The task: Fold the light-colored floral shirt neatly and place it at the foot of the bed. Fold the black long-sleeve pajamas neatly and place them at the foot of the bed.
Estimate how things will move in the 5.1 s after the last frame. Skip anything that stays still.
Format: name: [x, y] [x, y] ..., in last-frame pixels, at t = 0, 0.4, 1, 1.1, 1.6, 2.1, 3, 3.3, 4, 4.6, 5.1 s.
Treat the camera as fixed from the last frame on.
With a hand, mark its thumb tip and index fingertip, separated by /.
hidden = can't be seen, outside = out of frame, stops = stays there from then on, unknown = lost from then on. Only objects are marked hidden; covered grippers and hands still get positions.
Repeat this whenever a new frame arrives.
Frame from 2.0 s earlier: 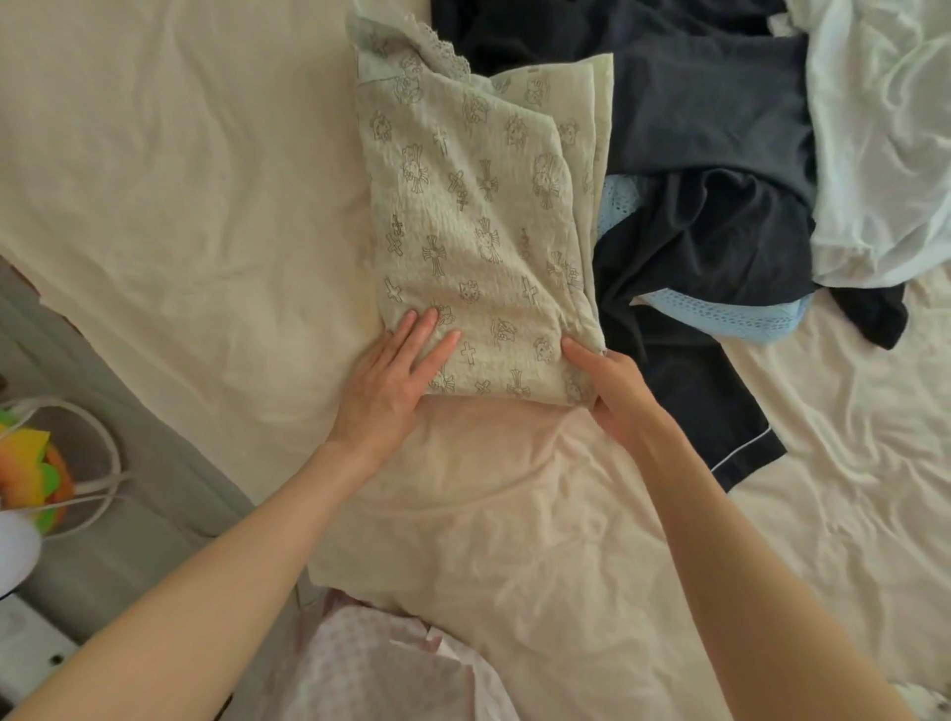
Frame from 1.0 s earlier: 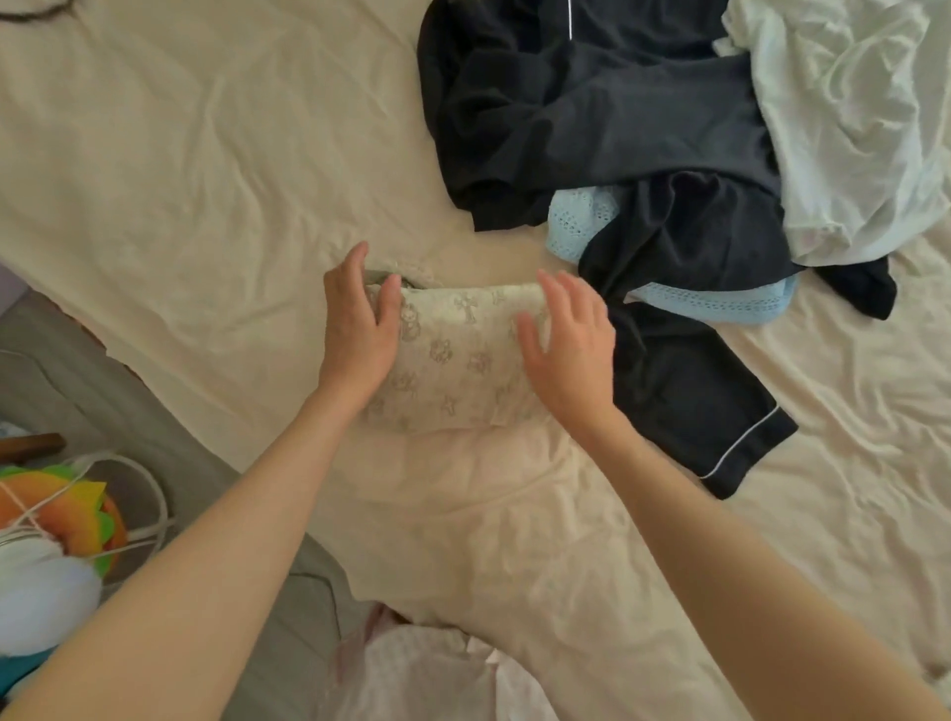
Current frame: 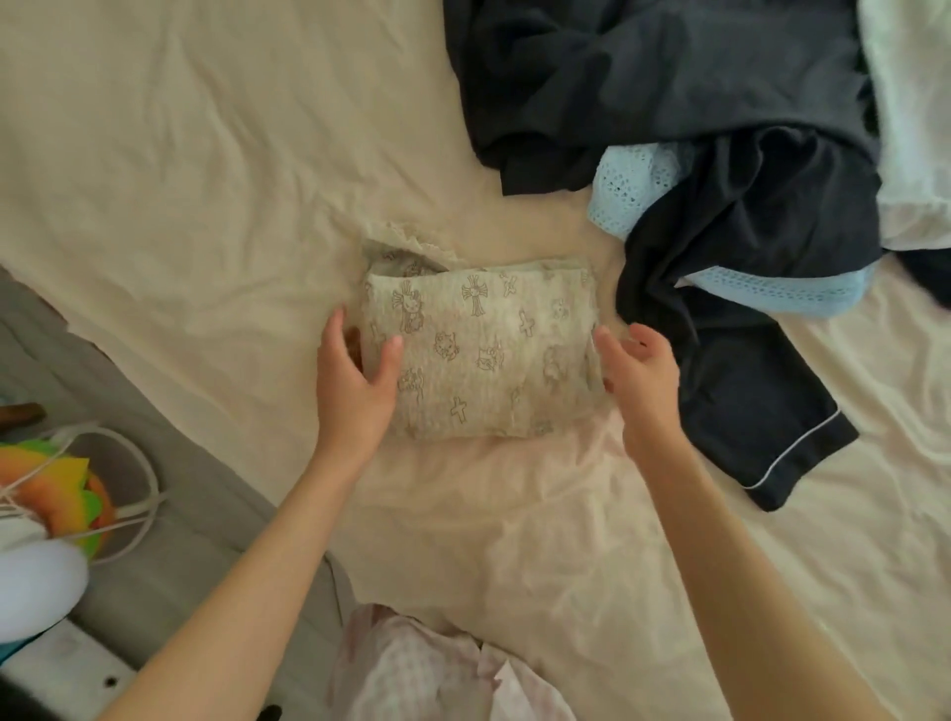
light floral shirt: [483, 349] [477, 338] [521, 433] [543, 461] [695, 665] outside outside outside outside outside outside
left hand: [398, 332]/[347, 301] [407, 327]/[384, 308] [483, 687]/[453, 623] outside outside outside outside outside outside outside outside
right hand: [595, 327]/[619, 322] [570, 334]/[571, 325] outside outside outside outside outside outside outside outside outside

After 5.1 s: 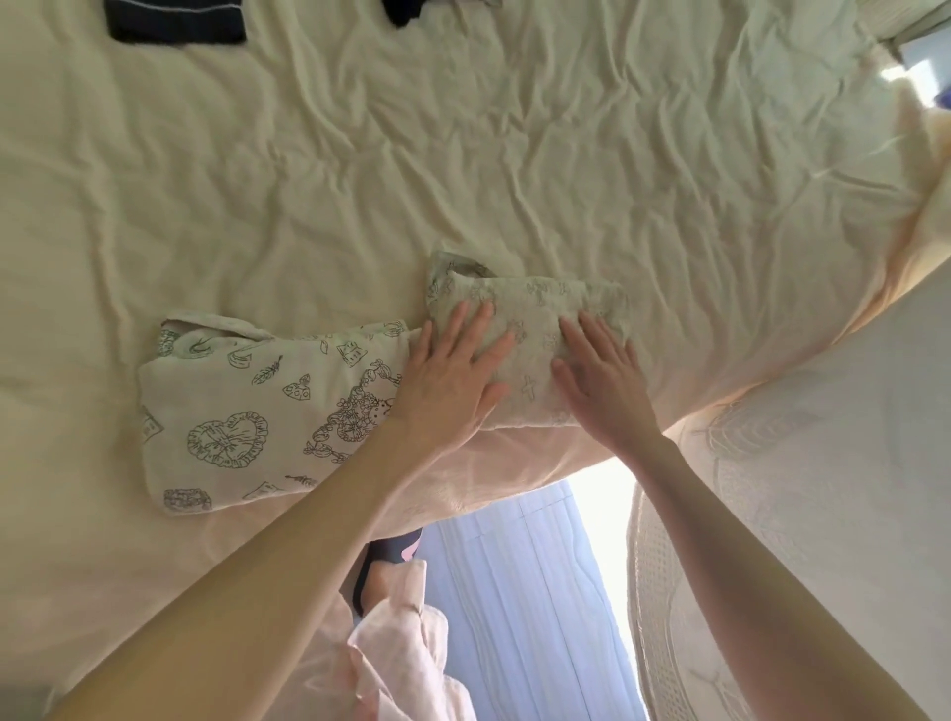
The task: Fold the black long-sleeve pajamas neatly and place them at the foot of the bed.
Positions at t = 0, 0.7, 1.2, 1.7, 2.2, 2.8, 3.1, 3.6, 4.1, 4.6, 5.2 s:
light floral shirt: [530, 349] [573, 290] [573, 290] [573, 290] hidden hidden hidden hidden hidden hidden hidden
black pajama top with white piping: [175, 21] [175, 21] [175, 21] [175, 21] [175, 21] [175, 21] [175, 21] [175, 21] [175, 21] outside outside

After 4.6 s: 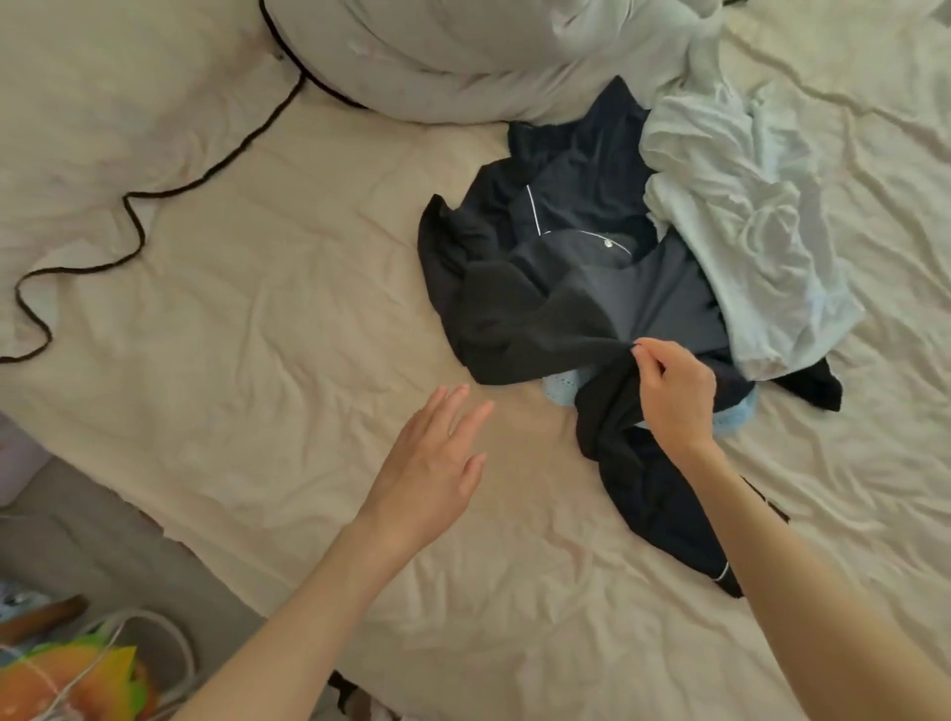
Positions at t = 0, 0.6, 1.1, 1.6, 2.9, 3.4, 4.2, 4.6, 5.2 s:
black pajama top with white piping: [624, 327] [540, 445] outside outside outside outside outside outside outside
left hand: [484, 443]/[490, 383] [388, 571]/[413, 549] outside unknown
right hand: [645, 345]/[637, 339] [445, 586]/[432, 574] outside unknown

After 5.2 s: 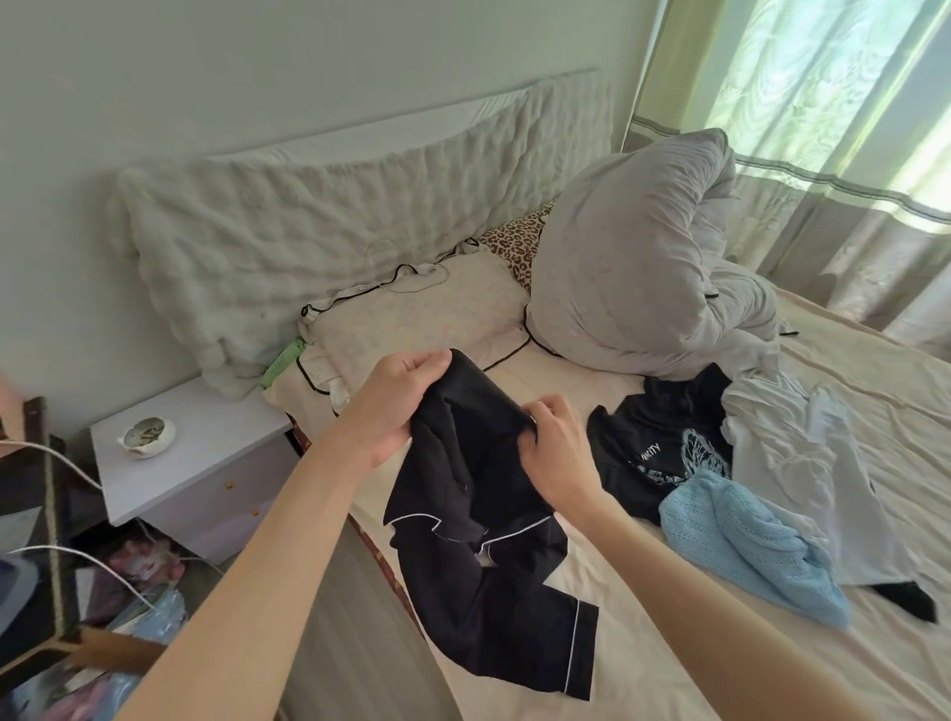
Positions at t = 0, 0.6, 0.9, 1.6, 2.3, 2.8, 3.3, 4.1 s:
black pajama top with white piping: [475, 513] [476, 503] [477, 439] [551, 391] [607, 544] outside [596, 528] [554, 515]
left hand: [453, 353]/[475, 373] [369, 378]/[379, 347] [343, 261]/[352, 236] [382, 157]/[405, 142] [466, 323]/[487, 320] [422, 368]/[454, 345] [520, 383]/[534, 377] [518, 418]/[503, 409]
right hand: [525, 430]/[514, 418] [537, 390]/[539, 380] [612, 283]/[580, 256] [756, 144]/[727, 100] [902, 377]/[910, 388] outside [702, 408]/[701, 393] [600, 439]/[613, 428]

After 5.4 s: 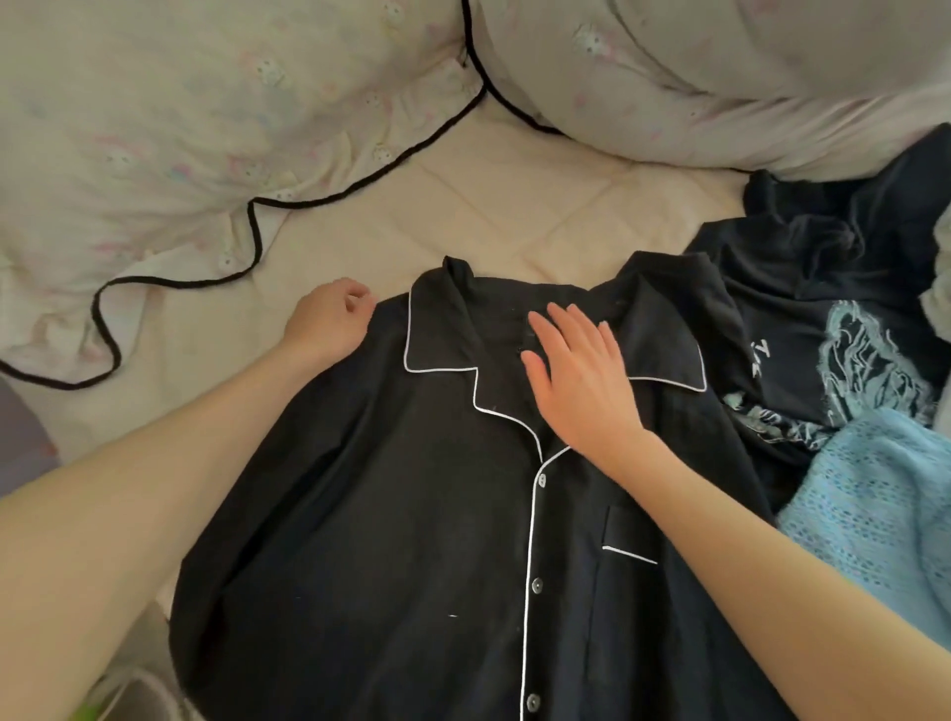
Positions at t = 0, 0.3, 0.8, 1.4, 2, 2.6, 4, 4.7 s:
black pajama top with white piping: [498, 535] [484, 512] [480, 496] [495, 570] [401, 675] [396, 705] [507, 654] outside
left hand: [372, 294]/[367, 297] [371, 281]/[373, 297] [358, 273]/[363, 286] [220, 523]/[198, 503] outside outside outside outside
right hand: [527, 349]/[534, 308] [497, 270]/[513, 249] [447, 257]/[450, 268] [311, 617]/[328, 550] [328, 654]/[344, 572] [303, 695]/[330, 615] outside outside

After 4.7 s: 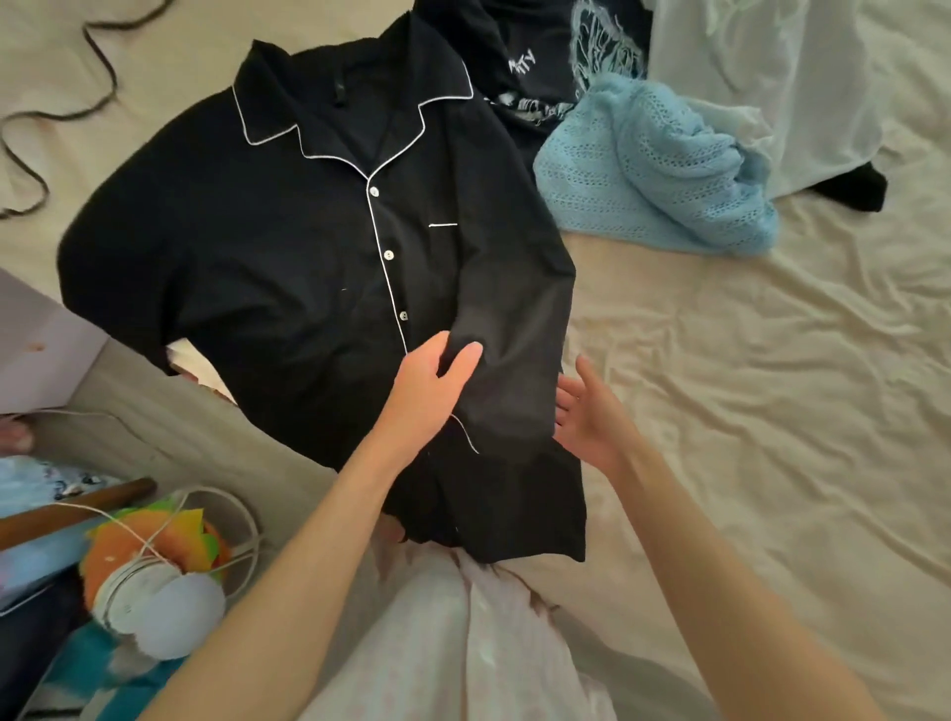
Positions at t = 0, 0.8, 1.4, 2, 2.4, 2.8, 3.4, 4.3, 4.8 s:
black pajama top with white piping: [386, 290] [381, 291] [420, 280] [416, 271] [385, 283] [369, 281] [359, 290] [391, 301] [397, 337]
left hand: [477, 341]/[486, 354] [372, 204]/[368, 194] [491, 61]/[497, 69] [456, 116]/[451, 111] [336, 270]/[324, 254] [304, 392]/[281, 376] [256, 441]/[258, 420] [226, 441]/[217, 429] [455, 486]/[447, 482]
right hand: [576, 356]/[533, 373] [537, 234]/[502, 245] [561, 243]/[557, 232] [567, 233]/[559, 235] [476, 314]/[477, 325] [375, 390]/[383, 391] [355, 439]/[359, 447] [557, 468]/[576, 475] [598, 484]/[593, 483]

